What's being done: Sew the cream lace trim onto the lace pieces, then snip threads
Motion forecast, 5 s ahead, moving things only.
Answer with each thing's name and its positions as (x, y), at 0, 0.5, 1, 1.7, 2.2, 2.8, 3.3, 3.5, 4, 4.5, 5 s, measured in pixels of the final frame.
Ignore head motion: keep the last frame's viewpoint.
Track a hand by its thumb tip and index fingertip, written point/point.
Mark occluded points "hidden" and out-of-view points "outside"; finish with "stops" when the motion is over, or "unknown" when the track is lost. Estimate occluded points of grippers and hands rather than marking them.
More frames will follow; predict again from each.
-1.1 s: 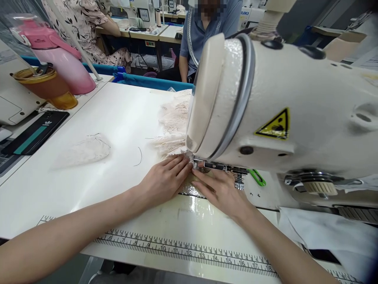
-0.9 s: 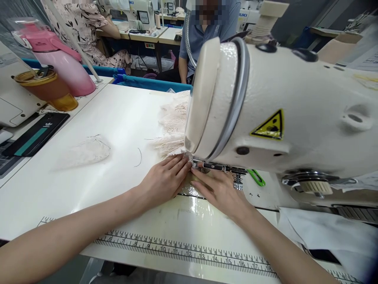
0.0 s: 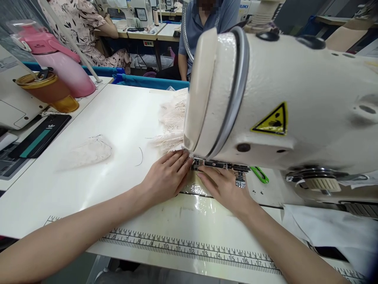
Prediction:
sheer cream lace piece: (89, 152) (67, 155) (150, 208) (193, 200) (202, 200) (197, 184) (197, 183) (196, 182) (189, 179) (184, 183) (193, 179)
bunch of cream lace pieces: (173, 125) (171, 150) stops
left hand: (188, 172)/(191, 162) (134, 152)/(129, 142) (140, 203)/(148, 186) (197, 211)/(192, 206) (194, 198)/(199, 179) (189, 178)/(196, 166) (189, 176)/(196, 166) (189, 176)/(196, 166) (189, 200)/(188, 190) (166, 196)/(174, 202) (188, 184)/(188, 183)

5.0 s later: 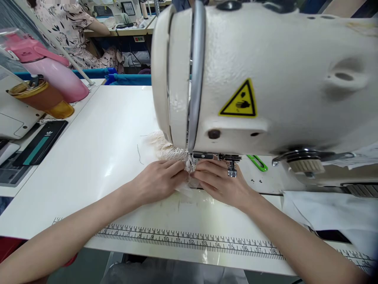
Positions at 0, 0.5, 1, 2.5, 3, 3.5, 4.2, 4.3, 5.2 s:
sheer cream lace piece: (188, 174) (187, 175) (189, 175) (188, 175) (189, 172) (190, 170) (184, 170) (184, 169) (188, 165)
left hand: (184, 178)/(185, 177) (182, 172)/(181, 178) (181, 172)/(189, 169) (178, 176)/(191, 161) (184, 175)/(191, 161) (184, 173)/(192, 161) (175, 170)/(187, 162) (175, 170)/(187, 161) (182, 173)/(187, 161)

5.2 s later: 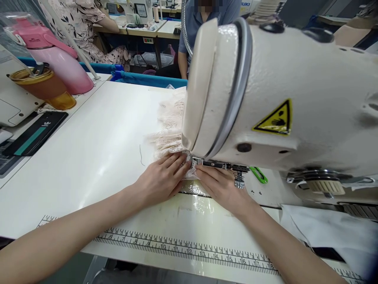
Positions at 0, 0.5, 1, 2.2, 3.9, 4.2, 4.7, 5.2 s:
left hand: (184, 178)/(189, 166) (186, 177)/(191, 164) (187, 176)/(194, 167) (185, 184)/(177, 187) (180, 182)/(191, 166) (183, 183)/(191, 166) (185, 185)/(192, 165) (188, 179)/(191, 176)
right hand: (202, 176)/(195, 173) (205, 173)/(197, 169) (202, 174)/(193, 166) (193, 191)/(191, 193) (195, 187)/(189, 191) (201, 183)/(193, 188) (204, 177)/(204, 181) (198, 181)/(194, 184)

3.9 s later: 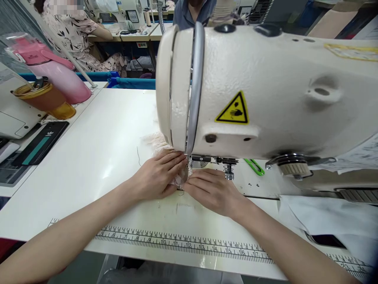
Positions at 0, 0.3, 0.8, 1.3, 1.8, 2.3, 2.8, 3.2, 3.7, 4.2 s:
sheer cream lace piece: (182, 174) (184, 175) (186, 174) (187, 169) (186, 164) stops
left hand: (176, 179)/(187, 163) (179, 180)/(187, 163) (182, 182)/(188, 163) (183, 176)/(187, 173) (181, 170)/(183, 168) (179, 171)/(186, 162) (179, 171)/(189, 163) (180, 171)/(190, 165) (182, 171)/(191, 165) (184, 172)/(192, 165)
right hand: (192, 184)/(186, 188) (197, 179)/(190, 184) (199, 173)/(199, 177) (194, 177)/(191, 180) (193, 175)/(187, 179) (195, 172)/(187, 171) (208, 167)/(196, 166) (205, 169)/(195, 161) (203, 166)/(192, 163) (198, 173)/(190, 167)

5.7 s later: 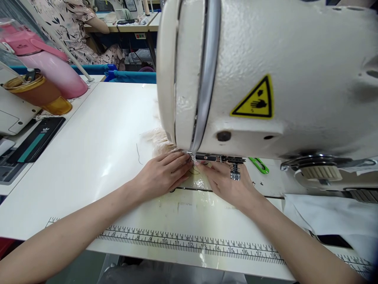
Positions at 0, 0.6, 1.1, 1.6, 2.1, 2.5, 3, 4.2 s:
sheer cream lace piece: (189, 159) (190, 160) (189, 159) (173, 149) (172, 149) (170, 148) stops
right hand: (211, 169)/(195, 158) (206, 170)/(198, 156) (201, 173)/(193, 159) (203, 167)/(194, 157) (206, 163)/(195, 159) (204, 162)/(199, 157) (204, 163)/(196, 155) (209, 165)/(197, 156)

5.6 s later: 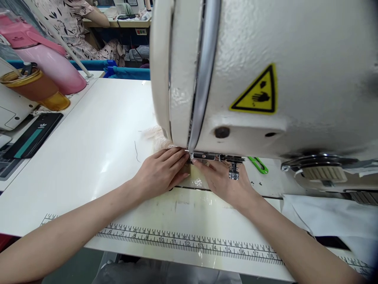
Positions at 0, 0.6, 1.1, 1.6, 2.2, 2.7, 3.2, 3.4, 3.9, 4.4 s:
sheer cream lace piece: (167, 145) (165, 144) (169, 143) (168, 142) (172, 154) (168, 157) (166, 165) (160, 160) (157, 155) (139, 149)
bunch of cream lace pieces: (153, 134) (153, 134) (153, 134) (153, 134) (153, 134) (153, 134) (153, 134) (153, 134) (156, 113) (158, 115)
green thread snips: (258, 165) (258, 165) (258, 165) (258, 165) (258, 165) (258, 165) (258, 165) (239, 144) (240, 145) (230, 143)
left hand: (189, 172)/(190, 158) (191, 173)/(189, 156) (191, 174)/(187, 155) (190, 173)/(186, 151) (177, 153)/(178, 146) (175, 147)/(178, 148) (182, 166)/(182, 157) (182, 159)/(181, 154) (185, 152)/(181, 158) (159, 148)/(160, 151)

